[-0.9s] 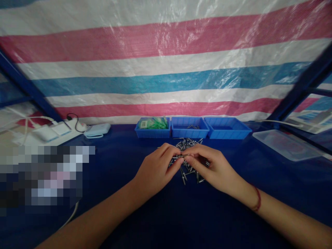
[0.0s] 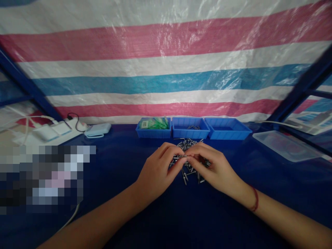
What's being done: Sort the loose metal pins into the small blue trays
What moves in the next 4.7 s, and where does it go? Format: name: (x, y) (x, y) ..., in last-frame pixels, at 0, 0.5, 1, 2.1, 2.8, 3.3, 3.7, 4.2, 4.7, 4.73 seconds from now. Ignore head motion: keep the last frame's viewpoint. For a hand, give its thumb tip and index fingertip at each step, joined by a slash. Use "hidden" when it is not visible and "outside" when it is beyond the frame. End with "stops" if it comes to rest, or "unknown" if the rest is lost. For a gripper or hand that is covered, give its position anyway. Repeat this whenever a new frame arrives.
left hand: (183, 160)/(183, 156) (174, 158)/(179, 149) (181, 159)/(183, 157) (182, 158)/(180, 159) (194, 155)/(193, 157) (192, 154)/(193, 154) (189, 151)/(187, 141) (179, 147)/(181, 140) (179, 155)/(185, 156) (179, 155)/(184, 156)
right hand: (189, 158)/(185, 160) (185, 124)/(184, 124) (202, 143)/(198, 145) (198, 150)/(194, 153) (198, 153)/(195, 155) (200, 153)/(196, 152) (196, 147)/(192, 149) (192, 123)/(191, 126) (203, 142)/(200, 146) (203, 143)/(200, 147)

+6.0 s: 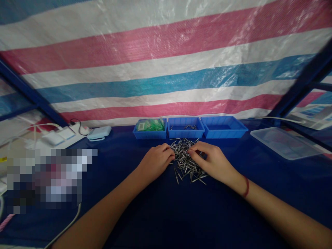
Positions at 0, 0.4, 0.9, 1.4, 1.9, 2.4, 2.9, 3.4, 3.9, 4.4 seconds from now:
left hand: (174, 157)/(174, 158) (174, 161)/(175, 159) (175, 157)/(174, 158) (172, 153)/(175, 154) (175, 161)/(176, 160) (178, 153)/(179, 155) (179, 152)/(182, 151) (184, 157)/(185, 158) (184, 157)/(185, 158) (181, 155)/(181, 155)
right hand: (190, 151)/(190, 158) (189, 152)/(190, 159) (190, 152)/(190, 160) (190, 153)/(191, 161) (190, 154)/(189, 161) (190, 154)/(190, 161) (188, 155)/(185, 158) (188, 154)/(187, 150) (187, 156)/(186, 154) (187, 156)/(183, 155)

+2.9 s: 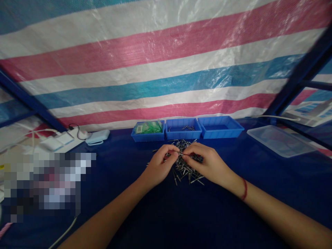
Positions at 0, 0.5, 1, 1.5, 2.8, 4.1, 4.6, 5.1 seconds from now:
metal pin: hidden hidden hidden hidden hidden (173, 149) (184, 154) (184, 156)
left hand: (177, 153)/(179, 152) (181, 159)/(182, 159) (181, 159)/(183, 160) (178, 157)/(178, 157) (156, 159)/(159, 161) (169, 152)/(170, 153) (181, 159)/(181, 156) (181, 158)/(182, 156)
right hand: (185, 156)/(183, 159) (185, 155)/(184, 152) (184, 158)/(183, 156) (184, 157)/(181, 156) (191, 149)/(190, 151) (188, 156)/(184, 156) (187, 157)/(184, 157) (187, 159)/(183, 158)

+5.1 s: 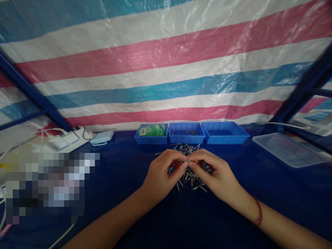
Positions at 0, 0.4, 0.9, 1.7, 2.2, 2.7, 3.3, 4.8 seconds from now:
metal pin: (187, 161) (186, 142) hidden hidden hidden hidden hidden hidden
left hand: (185, 164)/(186, 162) (174, 153)/(174, 143) (163, 163)/(167, 164) (168, 173)/(170, 174) (170, 175)/(163, 175) (168, 169)/(167, 171) (172, 168)/(169, 170) (181, 163)/(183, 162)
right hand: (191, 164)/(187, 164) (190, 147)/(188, 148) (189, 139)/(188, 139) (190, 156)/(186, 156) (189, 158)/(184, 157) (189, 160)/(183, 160) (186, 165)/(181, 165) (185, 162)/(183, 159)

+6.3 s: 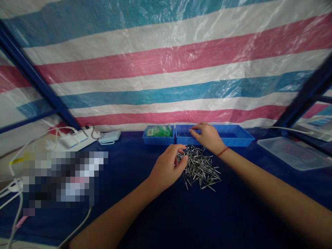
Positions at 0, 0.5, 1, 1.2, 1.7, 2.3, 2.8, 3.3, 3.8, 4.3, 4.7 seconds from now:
metal pin: hidden hidden hidden hidden hidden (196, 158) (198, 160) (197, 160) (197, 161) (200, 131) hidden
left hand: (185, 157)/(186, 148) (186, 170)/(191, 171) (189, 176)/(188, 176) (189, 174)/(187, 176) (185, 168)/(183, 171) (191, 158)/(190, 160) (197, 163)/(197, 170) (196, 165)/(195, 167) (196, 164)/(195, 164) (192, 159)/(189, 152) (189, 160)/(190, 154)
right hand: (193, 129)/(192, 130) (206, 150)/(203, 151) (202, 159)/(197, 162) (202, 160)/(197, 163) (201, 161)/(196, 164) (198, 162)/(195, 162) (201, 162)/(197, 160) (201, 162)/(198, 159) (197, 165)/(192, 163) (201, 136)/(198, 137) (195, 137)/(194, 140)

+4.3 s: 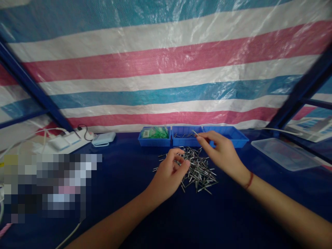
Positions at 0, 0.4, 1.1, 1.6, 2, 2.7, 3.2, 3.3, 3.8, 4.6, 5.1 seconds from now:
metal pin: hidden hidden hidden (185, 164) (189, 161) (189, 159) (191, 142) (192, 131) hidden hidden hidden
left hand: (188, 162)/(184, 154) (184, 163)/(185, 157) (185, 178)/(182, 177) (183, 165)/(184, 169) (187, 163)/(187, 165) (187, 162)/(186, 163) (186, 159)/(182, 152) (186, 159)/(183, 151) (183, 169)/(185, 171) (183, 165)/(183, 166) (185, 166)/(184, 166)
right hand: (197, 138)/(193, 139) (191, 139)/(190, 142) (195, 158)/(191, 160) (194, 162)/(190, 165) (191, 162)/(189, 164) (194, 160)/(190, 159) (196, 147)/(191, 149) (195, 136)/(192, 138) (199, 142)/(197, 143) (199, 156)/(194, 156) (198, 158)/(193, 157)

